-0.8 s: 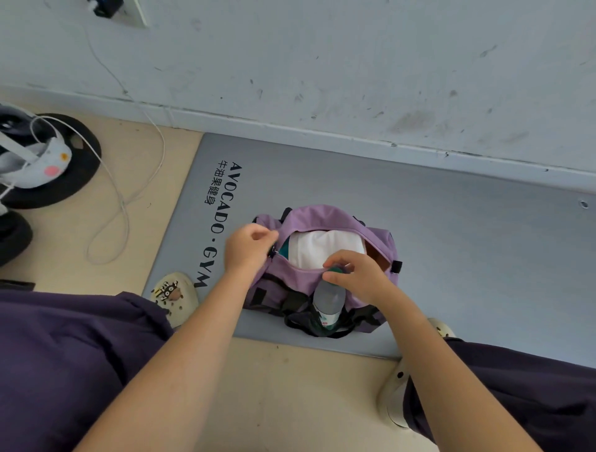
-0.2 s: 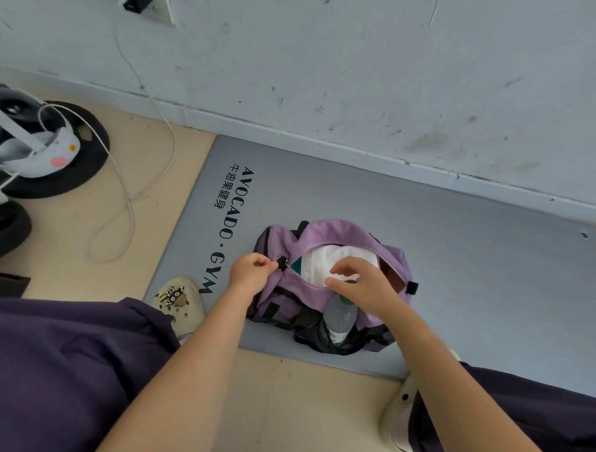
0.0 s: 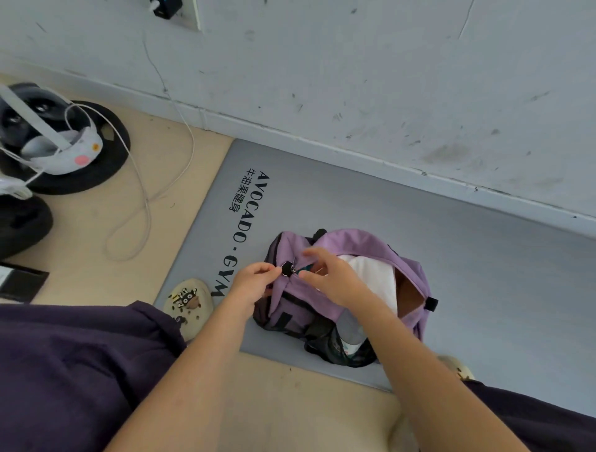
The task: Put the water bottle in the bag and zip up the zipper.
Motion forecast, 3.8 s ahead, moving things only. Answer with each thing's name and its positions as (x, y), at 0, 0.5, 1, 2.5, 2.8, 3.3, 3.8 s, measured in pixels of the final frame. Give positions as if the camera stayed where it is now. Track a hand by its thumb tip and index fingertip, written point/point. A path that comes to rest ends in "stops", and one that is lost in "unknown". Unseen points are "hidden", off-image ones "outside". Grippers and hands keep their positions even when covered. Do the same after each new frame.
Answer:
left hand: (280, 269)/(279, 272) (296, 267)/(290, 263) (286, 266)/(285, 264) (373, 295)/(362, 281) (366, 286)/(361, 274) (353, 287)/(350, 276) (354, 287)/(351, 276)
right hand: (300, 273)/(302, 255) (295, 268)/(295, 257) (287, 261)/(291, 257) (363, 276)/(372, 285) (389, 283)/(398, 292) (387, 288)/(385, 297) (375, 285)/(382, 292)

